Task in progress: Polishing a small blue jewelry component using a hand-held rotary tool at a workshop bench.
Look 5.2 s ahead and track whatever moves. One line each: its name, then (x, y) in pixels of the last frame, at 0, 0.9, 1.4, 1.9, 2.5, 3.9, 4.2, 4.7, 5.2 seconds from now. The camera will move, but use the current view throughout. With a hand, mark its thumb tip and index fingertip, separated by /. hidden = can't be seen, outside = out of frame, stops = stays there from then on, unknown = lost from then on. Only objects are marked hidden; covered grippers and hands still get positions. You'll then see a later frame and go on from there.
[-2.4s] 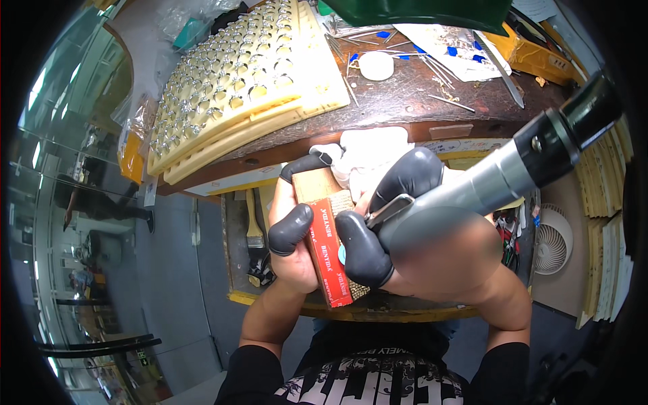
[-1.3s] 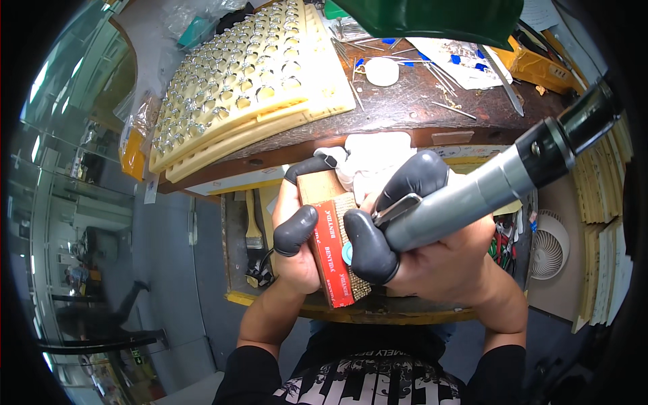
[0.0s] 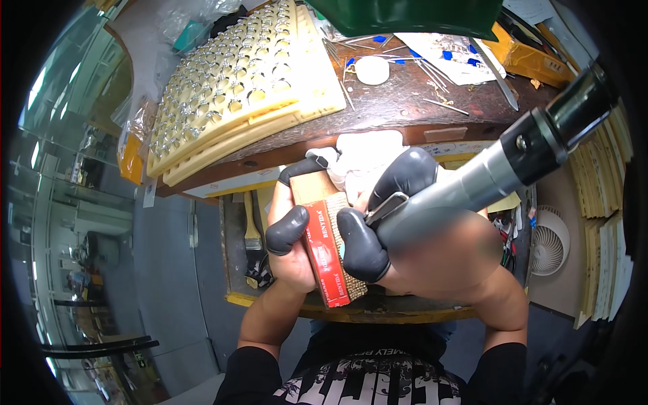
grey rotary handpiece with blue wheel: (480, 182) (474, 177) (477, 189) (480, 193) (485, 186) (495, 207) (494, 209) stops
right hand: (347, 220)/(373, 223) (345, 223)/(375, 226) (357, 219)/(371, 208) (360, 212)/(379, 207) (364, 216)/(384, 211) (372, 230)/(381, 234) (372, 228)/(378, 229) (364, 235)/(374, 230) (363, 236)/(370, 231)

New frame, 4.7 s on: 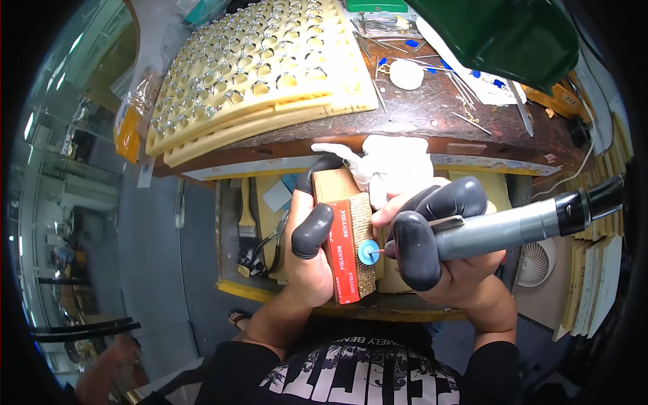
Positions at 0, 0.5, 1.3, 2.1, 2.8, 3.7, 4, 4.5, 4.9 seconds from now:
right hand: (384, 239)/(395, 235) (384, 240)/(391, 236) (389, 231)/(399, 238) (392, 228)/(399, 235) (388, 231)/(397, 239) (384, 234)/(396, 236) (388, 242)/(397, 229) (383, 239)/(393, 228) (394, 230)/(403, 227)

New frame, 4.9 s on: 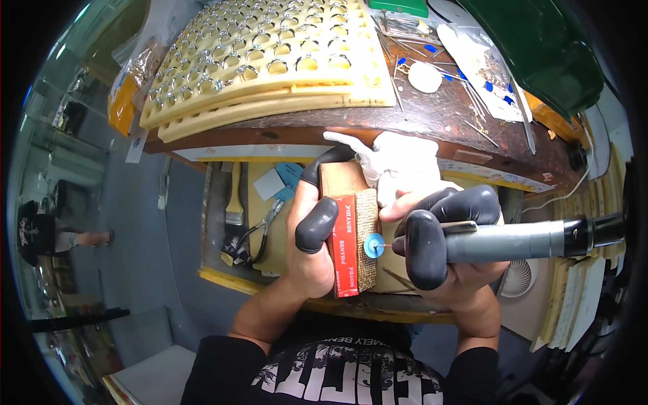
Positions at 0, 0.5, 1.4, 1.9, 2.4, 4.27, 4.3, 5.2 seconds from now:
grey rotary handpiece with blue wheel: (511, 241) (513, 241) (514, 240) (518, 218) (517, 221) (517, 229) (517, 229) (511, 230)
left hand: (323, 203)/(347, 154) (325, 199)/(348, 151) (326, 197)/(349, 152) (313, 190)/(348, 167) (323, 188)/(349, 153) (322, 194)/(347, 147) stops
right hand: (400, 229)/(410, 227) (401, 228)/(412, 227) (402, 226)/(413, 218) (411, 213)/(423, 213) (411, 209)/(416, 220) (395, 234)/(399, 208) (396, 233)/(400, 209) (397, 219)/(413, 221)

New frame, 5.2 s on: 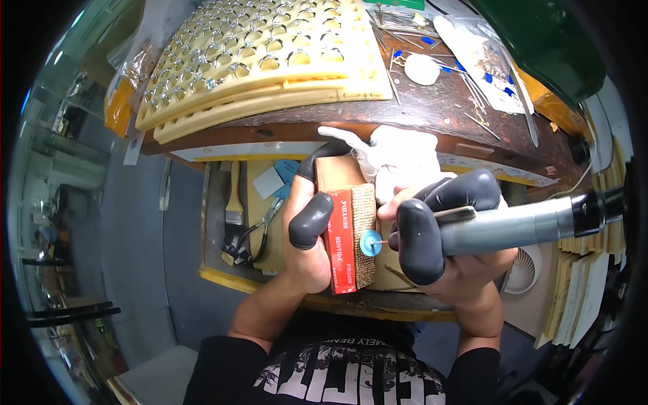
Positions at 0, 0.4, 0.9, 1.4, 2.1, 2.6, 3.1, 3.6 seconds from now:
right hand: (395, 216)/(412, 217) (388, 222)/(402, 218) (392, 214)/(401, 210) (397, 209)/(412, 222) (398, 209)/(409, 227) (404, 204)/(414, 217) (406, 205)/(418, 214) (398, 213)/(414, 211)

